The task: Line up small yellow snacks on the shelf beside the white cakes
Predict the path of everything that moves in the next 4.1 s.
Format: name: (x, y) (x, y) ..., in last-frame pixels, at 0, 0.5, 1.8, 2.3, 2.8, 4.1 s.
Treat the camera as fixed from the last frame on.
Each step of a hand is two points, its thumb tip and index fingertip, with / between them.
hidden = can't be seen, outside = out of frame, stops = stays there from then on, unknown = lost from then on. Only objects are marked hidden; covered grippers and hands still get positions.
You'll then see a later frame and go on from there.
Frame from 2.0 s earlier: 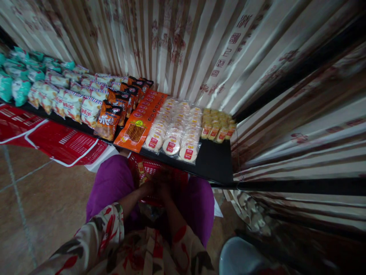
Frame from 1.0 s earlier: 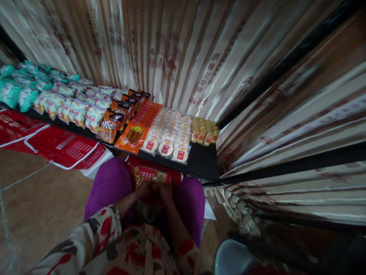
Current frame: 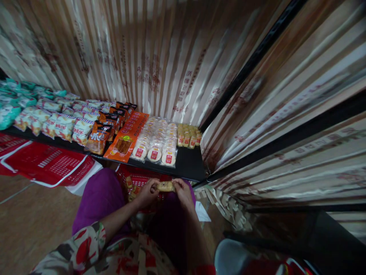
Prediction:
small yellow snack packet with red label: (165, 186) (173, 183) (182, 184) (186, 179) stops
left hand: (156, 191)/(160, 186) (164, 190)/(168, 183) (175, 188)/(179, 182) (182, 177)/(184, 174) (184, 174)/(186, 171) (183, 179)/(180, 179)
right hand: (173, 182)/(172, 184) (181, 179)/(180, 180) (188, 179)/(187, 179) (190, 178)/(188, 178) (193, 176)/(189, 179) (199, 176)/(193, 178)

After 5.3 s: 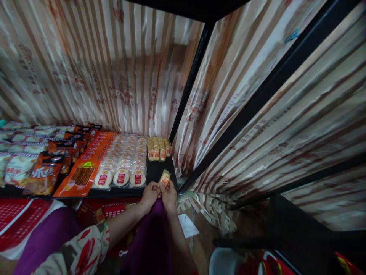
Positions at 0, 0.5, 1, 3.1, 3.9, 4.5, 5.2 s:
small yellow snack packet with red label: (164, 180) (166, 175) (169, 165) (171, 156) (169, 151) (169, 145) (168, 145)
left hand: (164, 186)/(160, 188) (162, 182)/(164, 180) (169, 169)/(169, 165) (179, 162)/(181, 153) (161, 146)/(164, 142) (161, 141)/(164, 138) (162, 141)/(166, 140)

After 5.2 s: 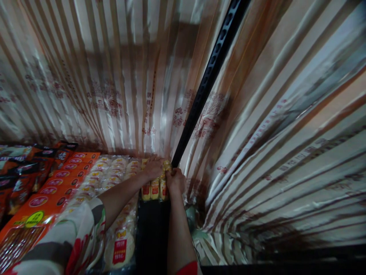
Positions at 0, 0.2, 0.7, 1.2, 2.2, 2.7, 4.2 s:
left hand: (161, 166)/(166, 163) (163, 167)/(167, 164) (167, 167)/(169, 166) (167, 167)/(169, 169) (168, 166)/(169, 166) (168, 167)/(169, 169) (168, 172)/(170, 169)

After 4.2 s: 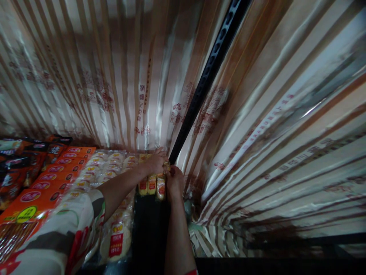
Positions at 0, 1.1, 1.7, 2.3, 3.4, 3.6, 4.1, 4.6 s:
small yellow snack packet with red label: (168, 170) (168, 178) (173, 183) (169, 177) (168, 175) stops
left hand: (165, 168)/(167, 165) (165, 168)/(167, 166) (166, 168)/(168, 166) (166, 167)/(168, 166) (161, 169)/(168, 168) (160, 171)/(168, 169) (156, 177)/(160, 179) (155, 226)/(164, 213)
right hand: (169, 171)/(170, 166) (168, 195)/(168, 189) (173, 190)/(178, 180) (168, 184)/(174, 175) (168, 183)/(172, 173) stops

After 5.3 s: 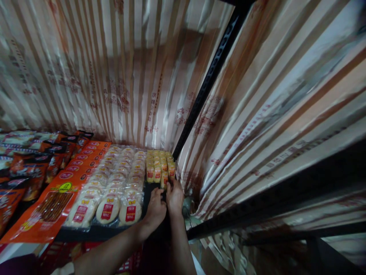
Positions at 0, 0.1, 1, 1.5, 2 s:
left hand: (160, 204)/(164, 191) (160, 203)/(163, 190) (164, 194)/(167, 185) (164, 191)/(166, 182) (165, 187)/(166, 179)

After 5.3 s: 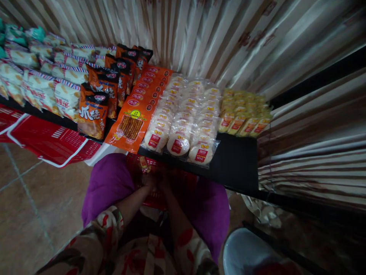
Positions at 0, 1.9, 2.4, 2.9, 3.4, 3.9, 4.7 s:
small yellow snack packet with red label: hidden (165, 176) (168, 185) (176, 191) (202, 193) (231, 183) (240, 170)
right hand: (158, 177)/(156, 172) (170, 178)/(168, 177) (167, 190)/(167, 183) (176, 198)/(175, 186) (208, 204)/(200, 187) (236, 196)/(229, 178) (239, 179)/(241, 168)

